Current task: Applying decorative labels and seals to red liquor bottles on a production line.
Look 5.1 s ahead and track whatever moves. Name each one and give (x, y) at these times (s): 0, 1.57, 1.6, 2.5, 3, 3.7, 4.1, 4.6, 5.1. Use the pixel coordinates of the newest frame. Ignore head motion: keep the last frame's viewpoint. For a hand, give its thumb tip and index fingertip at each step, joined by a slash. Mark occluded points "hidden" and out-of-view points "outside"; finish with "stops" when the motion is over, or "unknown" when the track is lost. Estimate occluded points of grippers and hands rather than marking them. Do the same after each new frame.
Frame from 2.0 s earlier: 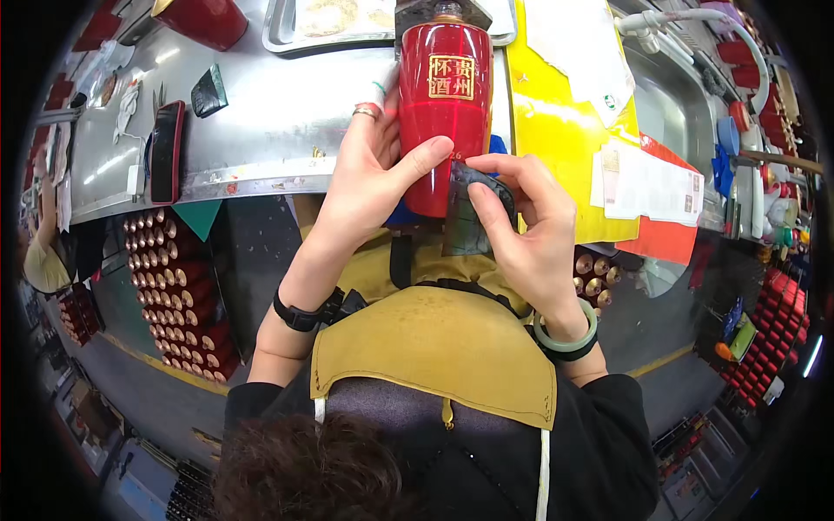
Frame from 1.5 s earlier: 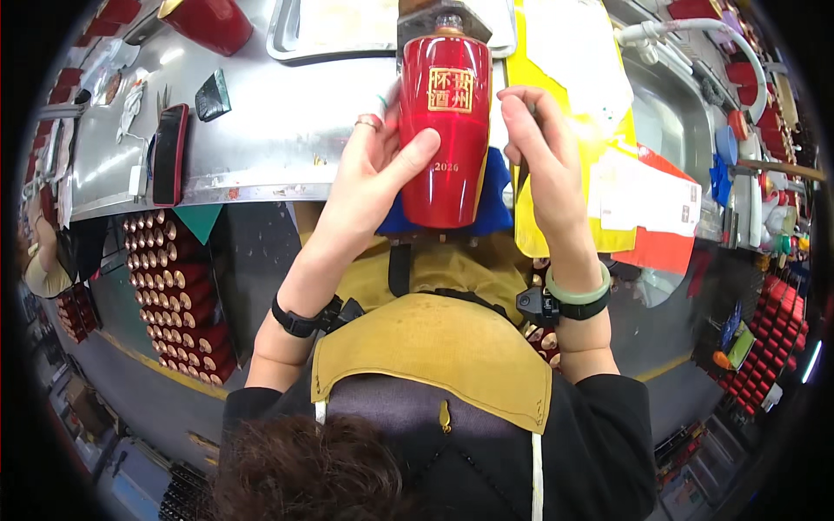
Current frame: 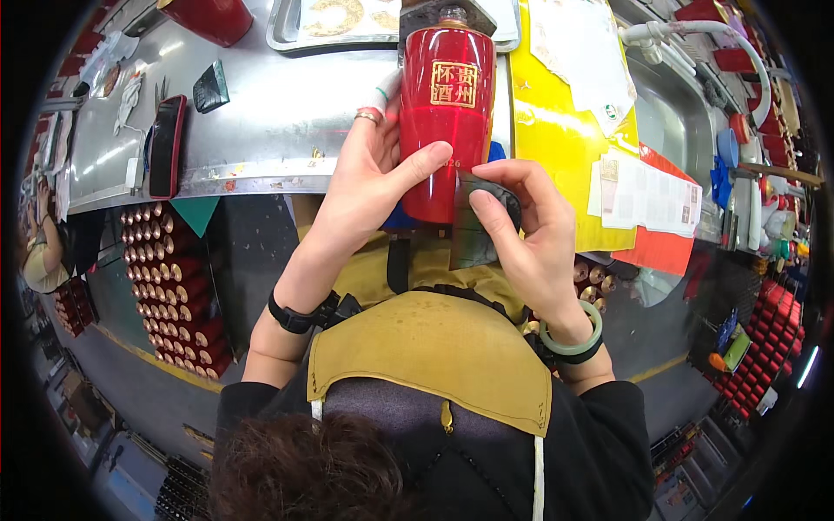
red bottle with gold square label: (446, 117) (445, 116) (447, 115) (448, 117) (448, 117) (448, 117) (448, 117) (467, 123) (693, 302)
dark green scraper card: (480, 219) (539, 137) (539, 124) (435, 233) (399, 62) hidden hidden (620, 37) hidden
left hand: (451, 146)/(410, 78) (451, 147)/(414, 89) (452, 147)/(414, 90) (285, 103)/(366, 73) (239, 102)/(336, 61) (260, 93)/(361, 62) (278, 95)/(367, 69) (468, 108)/(426, 89) (626, 285)/(685, 193)
right hand: (476, 196)/(480, 172) (530, 140)/(529, 103) (539, 135)/(540, 93) (476, 213)/(453, 225) (440, 67)/(423, 58) (447, 235)/(429, 234) (446, 251)/(425, 265) (610, 19)/(618, 0) (728, 266)/(721, 237)

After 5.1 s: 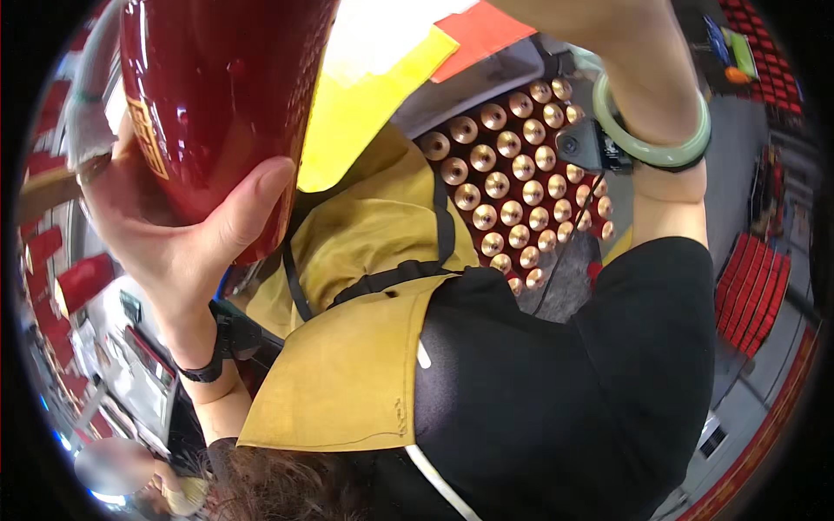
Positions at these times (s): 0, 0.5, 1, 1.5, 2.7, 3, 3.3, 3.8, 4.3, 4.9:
red bottle with gold square label: (222, 98) (604, 172) (563, 267) hidden hidden hidden hidden hidden hidden hidden
dark green scraper card: hidden hidden hidden hidden hidden hidden hidden (93, 195) (78, 303) (108, 262)
plain red bottle with gold shoulder: (82, 283) (82, 283) (82, 283) (82, 283) (91, 318) (100, 303) (101, 310) (135, 274) (102, 315) (117, 292)
gold C-shaped decal: hidden hidden hidden hidden hidden (180, 67) (195, 51) (77, 206) (74, 297) (113, 287)
left hand: (280, 165)/(173, 46) (492, 202)/(511, 124) (426, 129)/(444, 81) (412, 174)/(442, 115) (77, 340)/(75, 334) (81, 340)/(80, 291) (81, 352)/(79, 296) (155, 288)/(109, 262) (119, 354)/(97, 336) (129, 311)/(101, 309)
right hand: outside (670, 182)/(663, 174) (575, 273)/(574, 276) (551, 256)/(548, 257) (169, 72)/(165, 75) (173, 67)/(185, 43) (186, 32)/(205, 17) (79, 209)/(76, 193) (89, 321)/(64, 290) (106, 284)/(103, 273)

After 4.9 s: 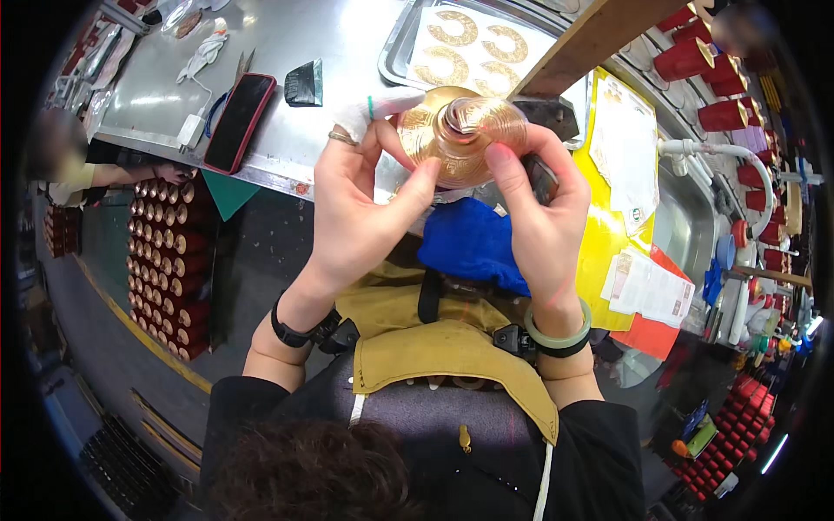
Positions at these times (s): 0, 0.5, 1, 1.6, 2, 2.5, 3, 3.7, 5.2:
dark green scraper card: (541, 180) (535, 181) (537, 168) (532, 167) (534, 166) (533, 165) (524, 159) (520, 165) (520, 168)
gold C-shaped decal: (463, 141) (457, 144) (460, 138) (458, 140) (459, 138) (459, 137) (460, 137) (472, 133) (481, 130)
left hand: (433, 169)/(411, 99) (422, 153)/(392, 97) (424, 148)/(401, 99) (419, 146)/(397, 101) (419, 143)/(395, 88) (418, 142)/(395, 88) (420, 143)/(393, 87) (427, 129)/(401, 81) (481, 187)/(443, 118)
right hand: (493, 151)/(492, 134) (505, 124)/(493, 119) (488, 145)/(494, 99) (481, 145)/(493, 99) (484, 143)/(498, 98) (483, 142)/(498, 96) (462, 151)/(495, 93) (451, 161)/(491, 91) (451, 160)/(498, 94)

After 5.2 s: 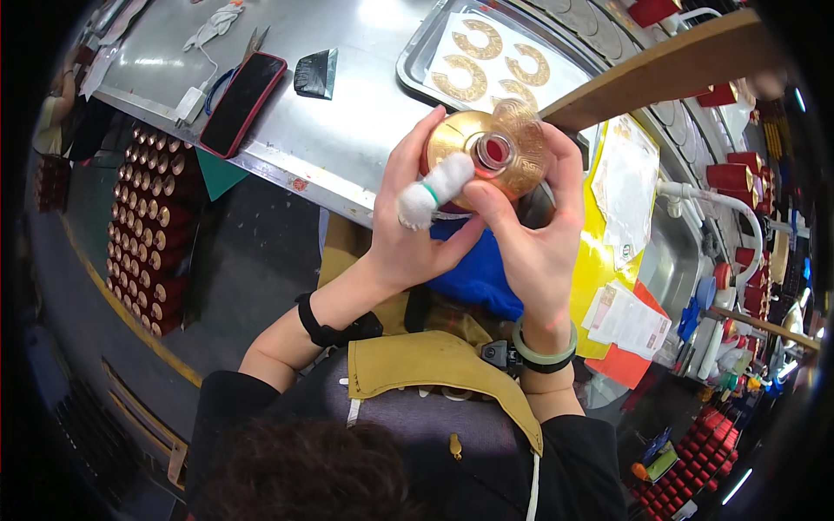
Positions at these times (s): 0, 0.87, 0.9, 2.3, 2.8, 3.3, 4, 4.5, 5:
dark green scraper card: (536, 206) (557, 199) (558, 199) (560, 206) (561, 210) (559, 208) (524, 211) (526, 211) (531, 216)
plain red bottle with gold shoulder: (472, 163) (471, 150) (473, 150) (464, 168) (466, 164) (467, 163) (465, 177) stops
gold C-shaped decal: (502, 159) (502, 147) (504, 147) (478, 166) (476, 163) (476, 161) (469, 172) stops
left hand: (488, 214)/(468, 142) (494, 192)/(492, 157) (496, 193)/(489, 152) (484, 222)/(464, 130) (496, 200)/(466, 135) (494, 198)/(458, 127) (478, 217)/(440, 135) stops
right hand: (468, 187)/(526, 126) (516, 167)/(539, 135) (515, 166)/(538, 135) (518, 169)/(542, 144) (517, 178)/(537, 153) (509, 179)/(529, 161) (450, 209)/(509, 137) (458, 212)/(505, 145) (471, 205)/(510, 141)

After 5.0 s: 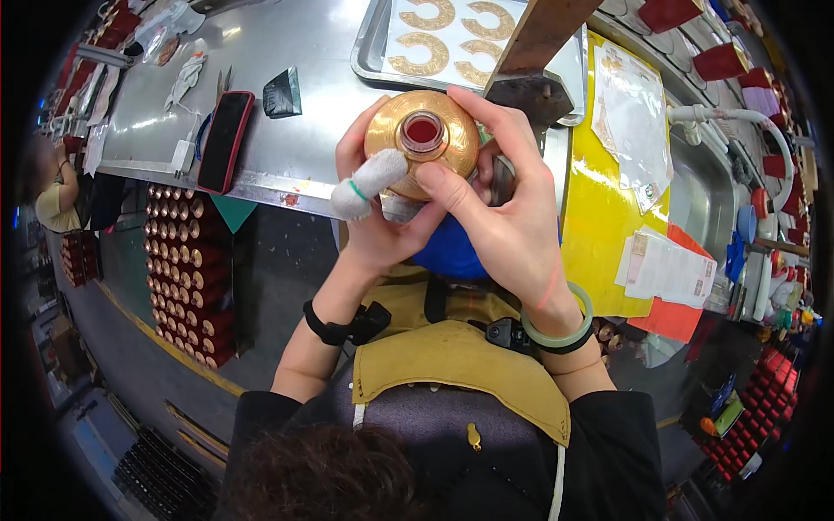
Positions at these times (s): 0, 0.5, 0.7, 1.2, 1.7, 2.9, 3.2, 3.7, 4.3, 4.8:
dark green scraper card: (498, 172) (514, 182) (522, 187) (527, 157) (435, 233) (447, 212) (451, 206) (442, 225) (458, 177) (450, 208)
plain red bottle with gold shoulder: (420, 152) (428, 140) (434, 135) (432, 148) (435, 149) (442, 150) stops
gold C-shaped decal: (422, 146) (431, 138) (436, 132) (438, 142) (441, 146) (454, 142) stops
left hand: (454, 192)/(382, 116) (470, 185)/(426, 133) (467, 174)/(458, 135) (472, 184)/(414, 113) (479, 193)/(411, 117) (472, 195)/(430, 112) (486, 185)/(421, 117) (488, 197)/(434, 118) (489, 188)/(423, 118) (490, 188)/(429, 112)
right hand: (426, 178)/(452, 99) (485, 120)/(477, 117) (522, 113)/(483, 118) (523, 178)/(512, 122) (485, 265)/(445, 238) (498, 256)/(459, 239) (494, 226)/(454, 230) (497, 247)/(463, 232) (512, 223)/(479, 191) (509, 228)/(467, 218)

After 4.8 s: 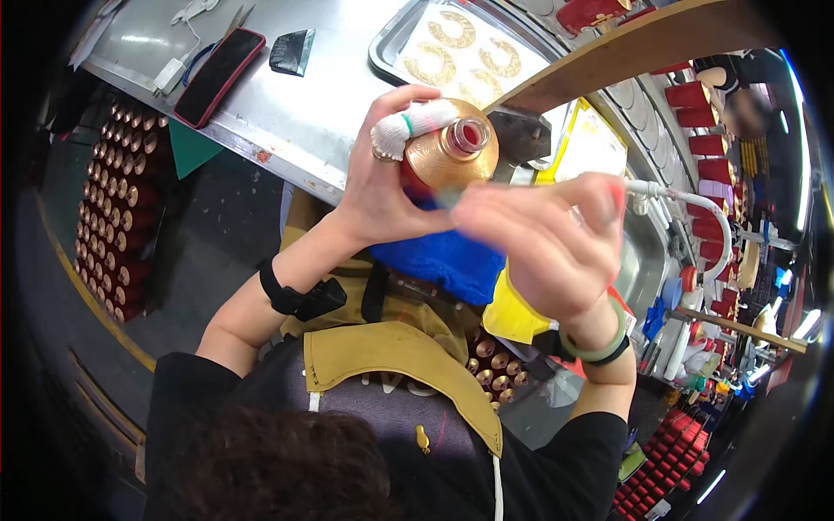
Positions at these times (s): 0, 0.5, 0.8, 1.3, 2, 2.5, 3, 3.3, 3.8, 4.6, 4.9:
dark green scraper card: (450, 198) (448, 219) (447, 230) (465, 168) (436, 233) hidden hidden hidden (533, 226) (523, 249) (515, 245)
plain red bottle with gold shoulder: (447, 152) (446, 152) (449, 146) (446, 147) (451, 149) (445, 146) (444, 142) (443, 139) (446, 123) (487, 220) (480, 218)
gold C-shaped decal: (453, 150) (454, 150) (458, 143) (456, 140) (457, 148) (453, 143) (452, 138) (451, 134) (461, 85) hidden hidden
left hand: (466, 197)/(450, 114) (462, 204)/(454, 119) (464, 195)/(433, 124) (464, 189)/(433, 129) (463, 196)/(444, 124) (454, 186)/(430, 109) (456, 188)/(432, 118) (447, 196)/(430, 113) (458, 161)/(424, 56) (494, 176)/(492, 148) (481, 167)/(489, 155)
right hand: (492, 230)/(468, 209) (466, 270)/(438, 248) (491, 245)/(476, 224) (482, 212)/(462, 186) (483, 247)/(455, 227) (464, 263)/(437, 248) (481, 240)/(460, 225) (478, 242)/(460, 231) (542, 228)/(544, 194) (497, 233)/(528, 191) (490, 229)/(526, 190)

